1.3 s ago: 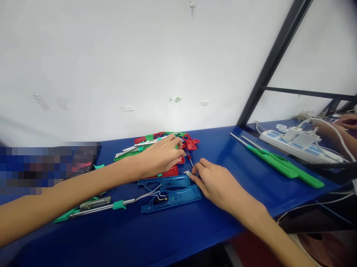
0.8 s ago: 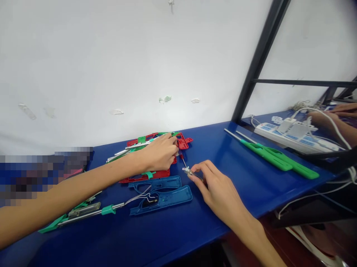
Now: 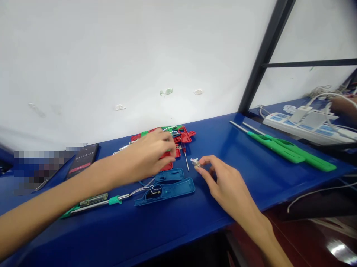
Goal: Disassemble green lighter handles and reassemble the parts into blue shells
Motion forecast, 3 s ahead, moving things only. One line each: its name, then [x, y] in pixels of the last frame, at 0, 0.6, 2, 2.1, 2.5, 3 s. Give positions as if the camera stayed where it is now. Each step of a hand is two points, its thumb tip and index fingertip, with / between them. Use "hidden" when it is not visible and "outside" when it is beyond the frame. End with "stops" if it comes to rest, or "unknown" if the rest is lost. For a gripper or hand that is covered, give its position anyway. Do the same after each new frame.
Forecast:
small clear fuel tank: [196, 163] [194, 164] [177, 201] [176, 199] [189, 177] [136, 182]
left hand: [174, 156]/[171, 160] [156, 184]/[156, 185] [160, 194]/[172, 201] [159, 192]/[170, 201] [88, 164]/[89, 164] [81, 176]/[90, 175]
right hand: [198, 167]/[199, 167] [198, 168]/[198, 166] [183, 202]/[177, 203] [183, 202]/[177, 202] [192, 181]/[193, 177] [142, 181]/[144, 184]

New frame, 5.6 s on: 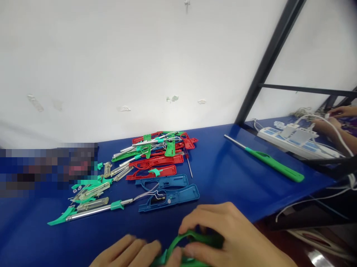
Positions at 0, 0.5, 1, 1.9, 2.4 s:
green long-neck lighter: [177, 252] [164, 248] [153, 245] [152, 246] [156, 244]
screwdriver with purple and red handle: [187, 158] [187, 158] [193, 158] [219, 164] [223, 164]
right hand: [186, 252]/[183, 246] [198, 172]/[193, 175] [192, 165]/[200, 173] [219, 166]/[214, 164] [220, 164]/[219, 162]

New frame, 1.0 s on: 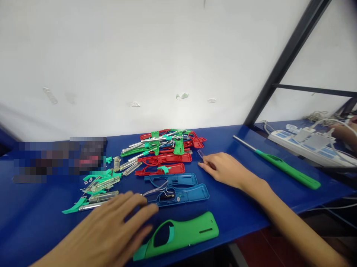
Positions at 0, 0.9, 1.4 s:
screwdriver with purple and red handle: [202, 156] [229, 165] [232, 165]
left hand: [141, 211]/[155, 204] [108, 152]/[108, 156] [148, 241]/[161, 218]
right hand: [200, 163]/[208, 172] [229, 166]/[222, 164] [230, 164]/[228, 162]

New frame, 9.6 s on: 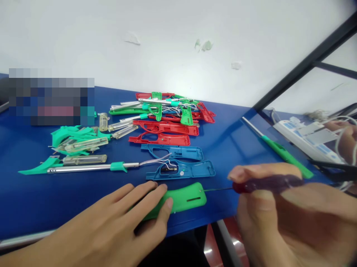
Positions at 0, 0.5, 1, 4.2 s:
right hand: [246, 178]/[276, 199] [265, 193]/[311, 208] [205, 187]/[203, 186] [203, 197]/[202, 201]

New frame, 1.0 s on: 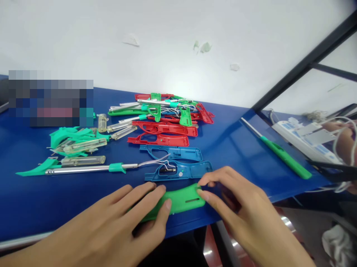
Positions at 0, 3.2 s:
left hand: [146, 249]/[169, 216] [147, 237]/[166, 215]
right hand: [203, 188]/[201, 187] [201, 198]/[201, 202]

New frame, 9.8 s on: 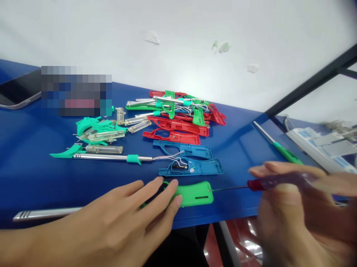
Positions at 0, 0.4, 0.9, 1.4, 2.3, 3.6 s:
screwdriver with purple and red handle: [265, 183] [264, 186] [265, 187] [275, 190] [245, 166] hidden
left hand: [160, 235]/[179, 207] [156, 235]/[179, 208] [156, 234]/[179, 207] [156, 236]/[179, 207] [151, 234]/[178, 209] [158, 228]/[177, 204]
right hand: [271, 178]/[304, 167] [263, 183]/[295, 194] [264, 182]/[296, 176] [269, 190]/[258, 169] [213, 162]/[217, 170] [216, 132]/[205, 142]

